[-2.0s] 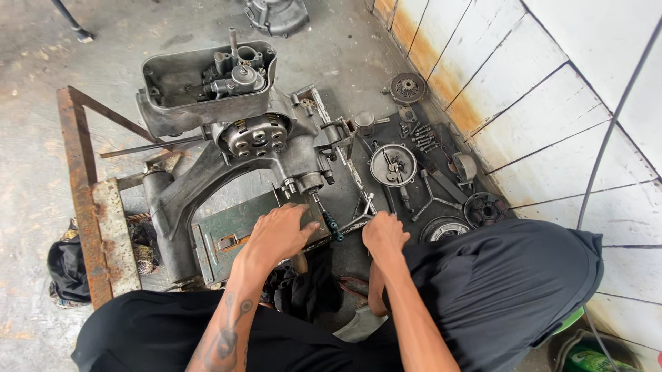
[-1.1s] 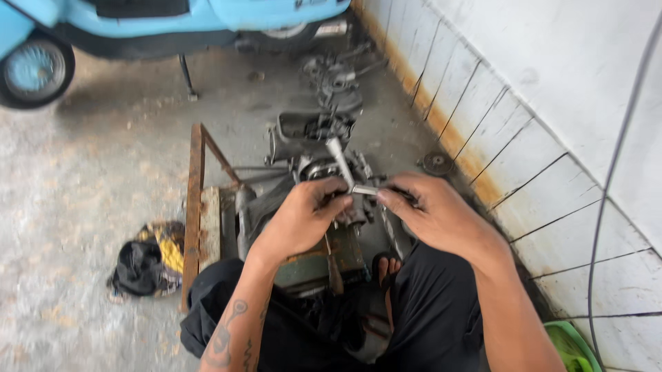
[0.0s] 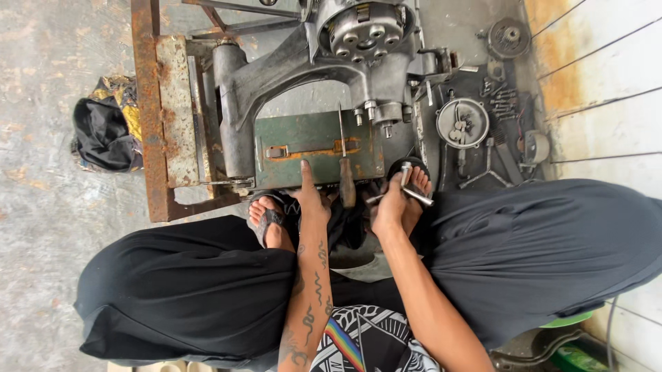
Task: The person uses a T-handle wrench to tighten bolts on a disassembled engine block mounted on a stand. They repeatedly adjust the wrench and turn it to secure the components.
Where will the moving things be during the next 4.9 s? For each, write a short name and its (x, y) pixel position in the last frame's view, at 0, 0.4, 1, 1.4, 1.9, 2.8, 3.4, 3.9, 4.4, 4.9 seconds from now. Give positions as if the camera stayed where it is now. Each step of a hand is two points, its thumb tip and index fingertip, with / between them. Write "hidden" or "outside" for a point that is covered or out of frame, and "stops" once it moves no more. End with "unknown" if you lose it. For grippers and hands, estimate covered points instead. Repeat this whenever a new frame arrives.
Y-shaped metal socket wrench: (402, 189) (392, 178) (392, 176) (420, 150) outside outside outside outside outside outside
green metal toolbox: (318, 149) (318, 144) (317, 138) (330, 123) stops
left hand: (308, 157)/(296, 185) (312, 155)/(284, 185) (311, 156)/(288, 179) (362, 115)/(329, 117) outside outside outside outside outside outside
right hand: (401, 167)/(383, 175) (391, 163)/(374, 180) (389, 159)/(372, 174) (405, 124)/(380, 137) outside outside outside outside outside outside

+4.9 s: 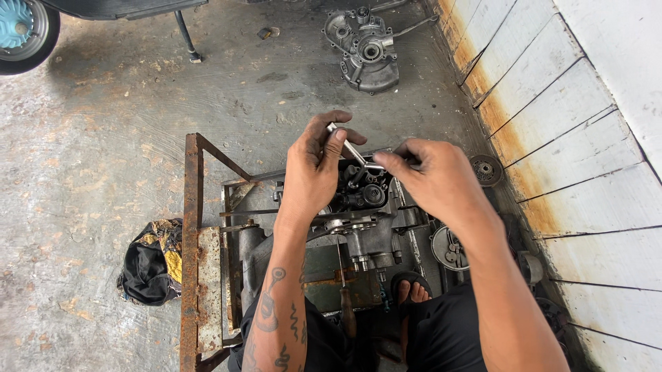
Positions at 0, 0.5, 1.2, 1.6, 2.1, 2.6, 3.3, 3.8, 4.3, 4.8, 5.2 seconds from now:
Y-shaped metal socket wrench: (365, 165) (364, 164) (367, 165) (368, 165) (376, 160) (417, 133) (404, 141) (398, 146) (407, 145) (403, 143) (410, 147)
left hand: (341, 130)/(351, 118) (337, 129)/(345, 130) (340, 136)/(345, 142) (351, 152)/(352, 157) (354, 143)/(362, 132) (397, 104)/(405, 100) (384, 111)/(390, 104) (379, 106)/(382, 99) (391, 109)/(394, 111) (389, 119)/(393, 123) (418, 157)/(417, 150)
right hand: (383, 158)/(388, 176) (388, 141)/(397, 174) (389, 140)/(399, 171) (383, 124)/(391, 149) (408, 106)/(405, 134) (458, 99)/(442, 126) (440, 103)/(428, 131) (429, 123)/(423, 152) (435, 123)/(427, 148) (439, 100)/(429, 130) (427, 84)/(419, 111)

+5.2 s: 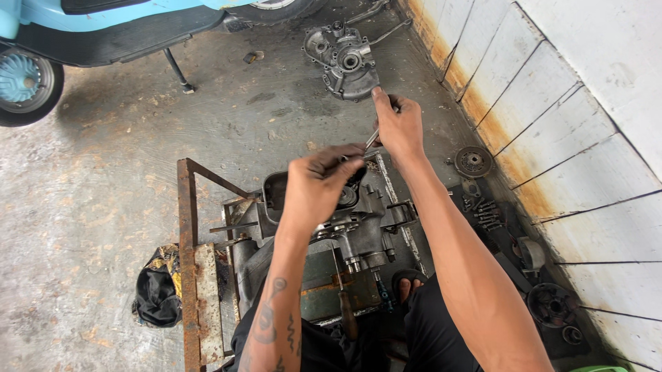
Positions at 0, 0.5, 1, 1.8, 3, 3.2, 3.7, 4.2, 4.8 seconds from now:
Y-shaped metal socket wrench: (365, 151) (366, 145) (332, 155) (333, 160) (331, 165) (332, 166) (330, 158) (325, 167) (328, 163)
left hand: (363, 160)/(363, 153) (357, 146)/(360, 133) (293, 137)/(304, 125) (295, 137)/(307, 127) (302, 147)/(318, 154) (319, 158)/(334, 162) (315, 155)/(328, 144) (282, 135)/(301, 120) (287, 122)/(308, 112)
right hand: (379, 89)/(376, 116) (393, 89)/(385, 118) (363, 109)/(358, 137) (358, 117)/(358, 145) (352, 102)/(351, 137) (348, 98)/(348, 134) (351, 88)/(349, 124) (343, 146)/(348, 169) (347, 144)/(353, 160)

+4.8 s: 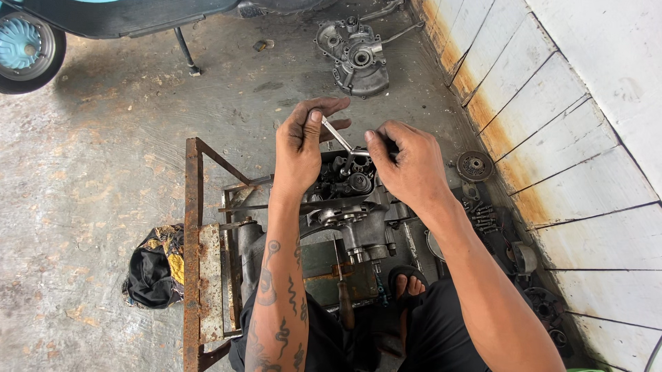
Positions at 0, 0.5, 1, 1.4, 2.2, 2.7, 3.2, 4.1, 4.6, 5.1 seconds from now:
Y-shaped metal socket wrench: (352, 152) (346, 152) (352, 146) (356, 149) (358, 151) (363, 149) (403, 130) (387, 144) stops
left hand: (316, 108)/(337, 100) (325, 100)/(341, 92) (329, 101)/(342, 89) (334, 103)/(348, 104) (327, 120)/(342, 131) (350, 136)/(363, 135) (369, 93)/(389, 97) (358, 103)/(369, 92) (361, 108)/(371, 112) (377, 138)/(384, 136)
right hand: (372, 134)/(377, 151) (361, 150)/(357, 162) (376, 144)/(369, 156) (367, 150)/(381, 170) (384, 104)/(374, 129) (396, 85)/(379, 111) (459, 88)/(430, 118) (410, 110)/(404, 139) (418, 102)/(404, 130) (418, 76)/(401, 105)

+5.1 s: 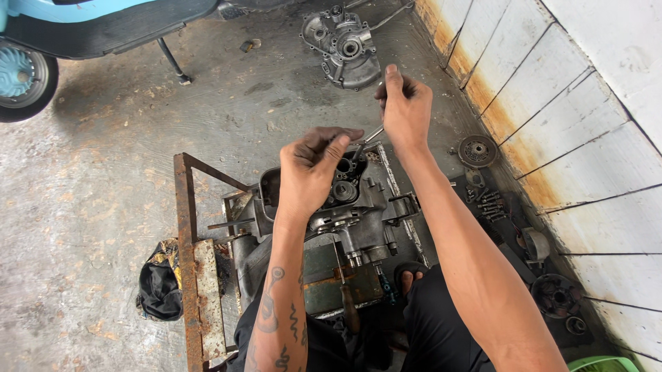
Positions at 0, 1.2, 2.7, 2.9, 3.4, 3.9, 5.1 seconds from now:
left hand: (347, 138)/(356, 134) (334, 102)/(342, 96) (336, 123)/(340, 122) (329, 109)/(337, 106) (338, 113)/(340, 109) (362, 168)/(361, 151) (330, 120)/(342, 118)
right hand: (390, 65)/(376, 98) (379, 140)/(377, 153) (394, 109)/(393, 133) (386, 134)/(384, 151) (384, 118)/(388, 131) (372, 76)/(381, 101) (403, 119)/(402, 134)

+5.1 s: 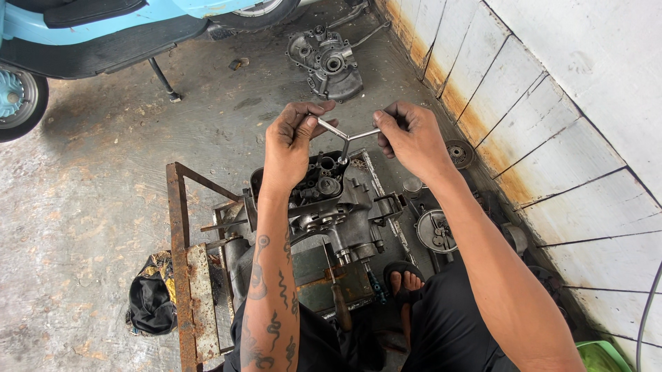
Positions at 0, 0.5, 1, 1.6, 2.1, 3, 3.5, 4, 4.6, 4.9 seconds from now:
left hand: (311, 116)/(321, 114) (313, 116)/(322, 117) (310, 109)/(319, 100) (307, 109)/(311, 110) (350, 146)/(339, 139) (313, 108)/(322, 104) (314, 99)/(324, 96) (318, 89)/(326, 84) (318, 92)/(326, 85) (317, 94)/(327, 90)
right hand: (376, 114)/(376, 128) (378, 116)/(377, 127) (365, 127)/(363, 132) (353, 111)/(360, 119) (337, 86)/(344, 102) (369, 126)/(371, 132) (366, 128)/(366, 132) (366, 130)/(360, 131) (356, 137)/(348, 132) (357, 140)/(353, 124)

